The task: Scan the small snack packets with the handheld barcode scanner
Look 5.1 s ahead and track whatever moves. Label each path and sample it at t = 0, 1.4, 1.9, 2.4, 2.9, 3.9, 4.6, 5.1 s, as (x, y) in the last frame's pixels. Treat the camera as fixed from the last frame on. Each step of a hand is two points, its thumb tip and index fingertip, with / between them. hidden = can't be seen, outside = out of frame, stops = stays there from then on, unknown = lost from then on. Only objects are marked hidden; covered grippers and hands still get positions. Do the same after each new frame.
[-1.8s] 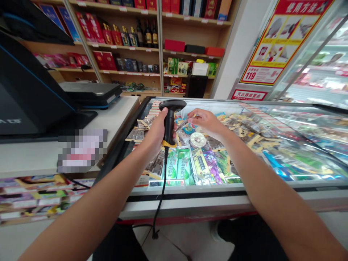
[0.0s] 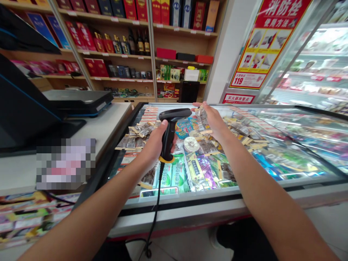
black and yellow barcode scanner: (171, 130) (154, 124) (173, 133) (171, 132) (163, 127) (173, 135) (167, 130) (147, 120)
small brown snack packet: hidden (177, 137) (196, 128) (225, 122) hidden hidden hidden hidden
small brown snack packet: hidden hidden hidden hidden (175, 134) (204, 127) hidden hidden
left hand: (169, 118)/(176, 134) (149, 108)/(161, 120) (174, 121)/(177, 137) (170, 120)/(175, 134) (159, 116)/(170, 125) (170, 122)/(180, 138) (165, 118)/(174, 130) (138, 103)/(155, 116)
right hand: (203, 99)/(192, 104) (180, 134)/(179, 126) (195, 117)/(194, 116) (225, 109)/(224, 107) (171, 138)/(178, 130) (197, 119)/(200, 115) (217, 117)/(219, 114) (148, 175)/(155, 160)

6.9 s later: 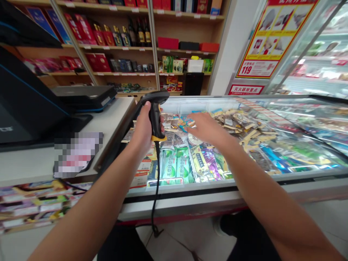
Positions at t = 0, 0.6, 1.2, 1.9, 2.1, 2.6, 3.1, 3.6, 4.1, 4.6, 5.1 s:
black and yellow barcode scanner: (155, 113) (153, 117) (167, 126) (151, 117) (153, 118) (161, 119) (168, 124) (165, 122) (134, 107) (129, 108) (146, 113)
small brown snack packet: hidden (171, 122) (191, 122) hidden hidden hidden hidden hidden hidden hidden hidden
small brown snack packet: hidden hidden hidden hidden (170, 120) (188, 119) (195, 122) (196, 120) hidden hidden hidden
small brown snack packet: hidden hidden hidden hidden hidden hidden hidden hidden hidden (152, 127) (170, 123)
left hand: (147, 101)/(161, 111) (145, 106)/(157, 112) (165, 115)/(173, 126) (145, 107)/(154, 114) (147, 108)/(155, 116) (158, 106)/(166, 118) (168, 110)/(175, 124) (164, 108)/(172, 122) (126, 90)/(141, 102) (117, 95)/(133, 104) (144, 96)/(153, 112)
right hand: (185, 127)/(186, 119) (172, 129)/(170, 118) (192, 129)/(189, 114) (165, 117)/(175, 117) (167, 121)/(172, 116) (187, 106)/(188, 103) (192, 108)/(191, 110) (193, 109)/(192, 110) (188, 113)/(190, 106) (147, 130)/(150, 125) (170, 118)/(169, 108)

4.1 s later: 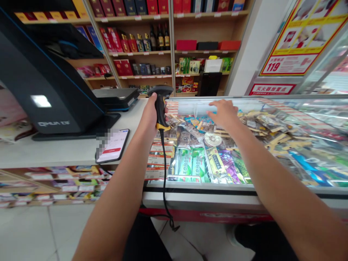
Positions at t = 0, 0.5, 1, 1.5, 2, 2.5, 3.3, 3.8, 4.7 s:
black and yellow barcode scanner: (160, 106) (155, 107) (171, 112) (182, 123) (180, 120) (161, 107) (169, 113) (172, 115) (165, 114)
small brown snack packet: hidden (172, 125) (189, 121) (204, 112) (206, 116) hidden hidden hidden hidden
left hand: (154, 90)/(166, 101) (146, 95)/(159, 103) (171, 96)/(177, 110) (188, 115)/(185, 130) (187, 112)/(184, 126) (156, 92)/(167, 103) (166, 100)/(175, 112) (171, 103)/(177, 114) (164, 101)/(171, 111)
right hand: (207, 112)/(209, 105) (167, 128)/(170, 123) (189, 116)/(188, 107) (203, 105)/(205, 102) (206, 106)/(209, 101) (191, 118)/(188, 111) (197, 109)/(193, 112) (199, 108)/(196, 114) (167, 140)/(167, 128)

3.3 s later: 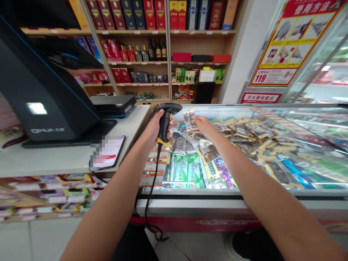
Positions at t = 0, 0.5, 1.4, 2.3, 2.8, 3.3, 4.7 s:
black and yellow barcode scanner: (165, 121) (168, 123) (162, 122) (166, 123) (178, 131) (177, 130) (167, 123)
small brown snack packet: hidden hidden (169, 142) (181, 130) (196, 120) (197, 120) hidden
left hand: (162, 109)/(171, 120) (167, 111)/(173, 122) (160, 109)/(166, 119) (164, 112)/(171, 122) (182, 122)/(184, 135) (179, 120)/(182, 133) (165, 113)/(170, 123)
right hand: (192, 116)/(188, 119) (193, 116)/(191, 121) (163, 146)/(164, 135) (184, 141)/(179, 118) (194, 131)/(196, 107) (194, 131)/(196, 107) (175, 136)/(178, 133)

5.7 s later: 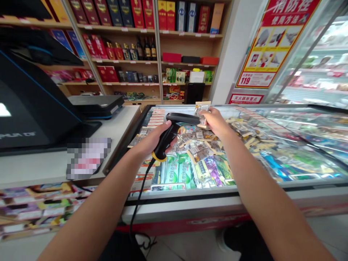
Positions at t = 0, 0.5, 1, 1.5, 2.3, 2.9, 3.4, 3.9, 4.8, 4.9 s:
black and yellow barcode scanner: (171, 132) (168, 130) (135, 119) (135, 120) (150, 123) (157, 126) (142, 117) (140, 119) (171, 135) (173, 137)
small brown snack packet: hidden hidden hidden hidden (176, 124) (187, 126) hidden hidden hidden hidden
left hand: (172, 121)/(177, 136) (171, 120)/(174, 135) (126, 107)/(138, 113) (127, 109)/(140, 116) (146, 113)/(155, 121) (158, 115)/(163, 129) (135, 104)/(148, 114) (132, 106)/(143, 115) (175, 126)/(172, 145) (177, 129)/(173, 148)
right hand: (198, 113)/(200, 111) (199, 112)/(201, 111) (190, 124)/(194, 113) (145, 134)/(150, 130) (177, 123)/(179, 121) (189, 125)/(190, 123) (175, 133)/(175, 123) unknown

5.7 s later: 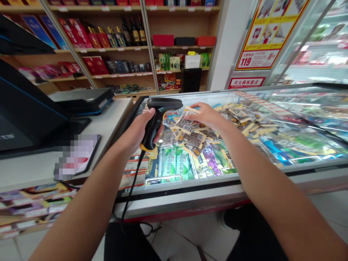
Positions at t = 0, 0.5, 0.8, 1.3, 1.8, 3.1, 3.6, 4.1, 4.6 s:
black and yellow barcode scanner: (156, 119) (163, 112) (184, 106) (198, 109) (194, 130) (197, 122) (195, 127) (195, 125) (196, 124)
small brown snack packet: hidden hidden hidden (172, 127) (145, 132) (143, 132) (143, 132) hidden hidden
small brown snack packet: hidden hidden hidden hidden hidden (180, 129) (158, 126) (147, 127) (145, 130)
left hand: (157, 110)/(163, 125) (167, 117)/(158, 117) (173, 123)/(174, 122) (178, 128)/(180, 120) (167, 134)/(161, 120) (176, 131)/(172, 127) (152, 123)/(152, 117) (141, 115)/(141, 115) (184, 138)/(174, 131)
right hand: (183, 118)/(189, 110) (170, 113)/(169, 121) (177, 94)/(177, 102) (190, 105)/(191, 110) (183, 125)/(189, 136) (188, 120)/(193, 127) (187, 132)/(198, 136) (186, 126)/(193, 131) (187, 124)/(196, 129)

